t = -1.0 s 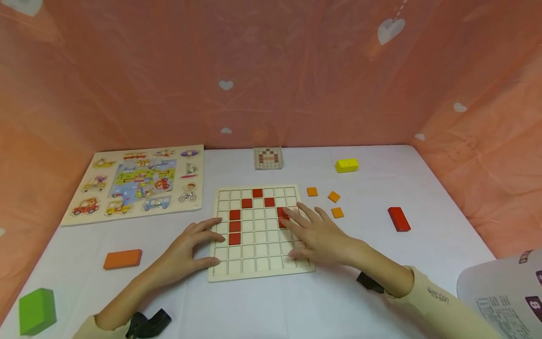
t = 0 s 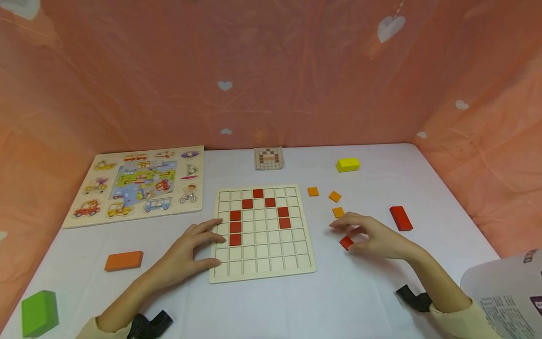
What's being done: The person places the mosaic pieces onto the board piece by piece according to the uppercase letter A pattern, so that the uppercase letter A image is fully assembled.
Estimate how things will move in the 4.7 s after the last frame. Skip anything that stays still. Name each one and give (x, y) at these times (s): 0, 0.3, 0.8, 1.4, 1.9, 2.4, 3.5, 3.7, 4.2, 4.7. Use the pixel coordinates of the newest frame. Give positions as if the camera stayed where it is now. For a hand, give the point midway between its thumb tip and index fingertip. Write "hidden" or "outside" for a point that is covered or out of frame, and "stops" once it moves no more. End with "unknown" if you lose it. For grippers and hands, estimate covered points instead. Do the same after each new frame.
red square mosaic tile: (346, 243) (347, 244) (349, 246) (296, 231) (287, 233) stops
orange square mosaic tile: (339, 213) (339, 213) (339, 213) (339, 213) (339, 213) (339, 213) (339, 212) (339, 212) (336, 211) (275, 210)
right hand: (334, 237) (338, 242) (338, 247) (289, 234) (281, 231) (285, 253) (330, 211) (331, 213) (327, 214) (270, 212)

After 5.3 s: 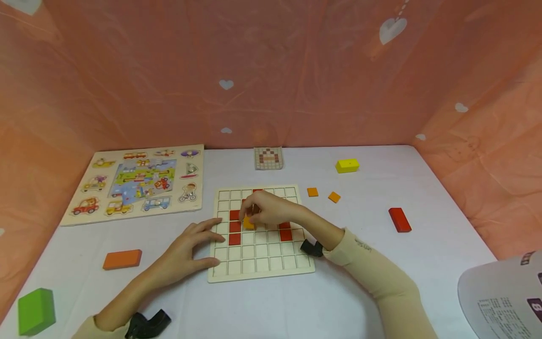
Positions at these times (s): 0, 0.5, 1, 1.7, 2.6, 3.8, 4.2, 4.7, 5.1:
orange square mosaic tile: (313, 192) (313, 192) (313, 192) hidden (314, 194) (262, 223) stops
right hand: (242, 222) (241, 222) (239, 219) (288, 191) (307, 193) (253, 219) (252, 215) (259, 242) (261, 243)

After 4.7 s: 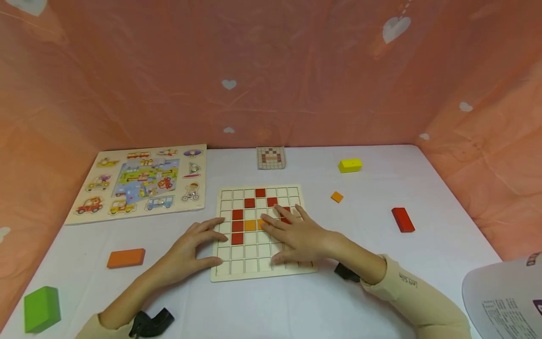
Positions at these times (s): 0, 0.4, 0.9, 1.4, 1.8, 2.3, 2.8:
orange square mosaic tile: (337, 197) (337, 197) (336, 197) (336, 196) (336, 197) (309, 203) (272, 221)
right hand: (262, 242) (263, 242) (294, 206) (331, 195) (328, 197) (302, 204) (265, 220)

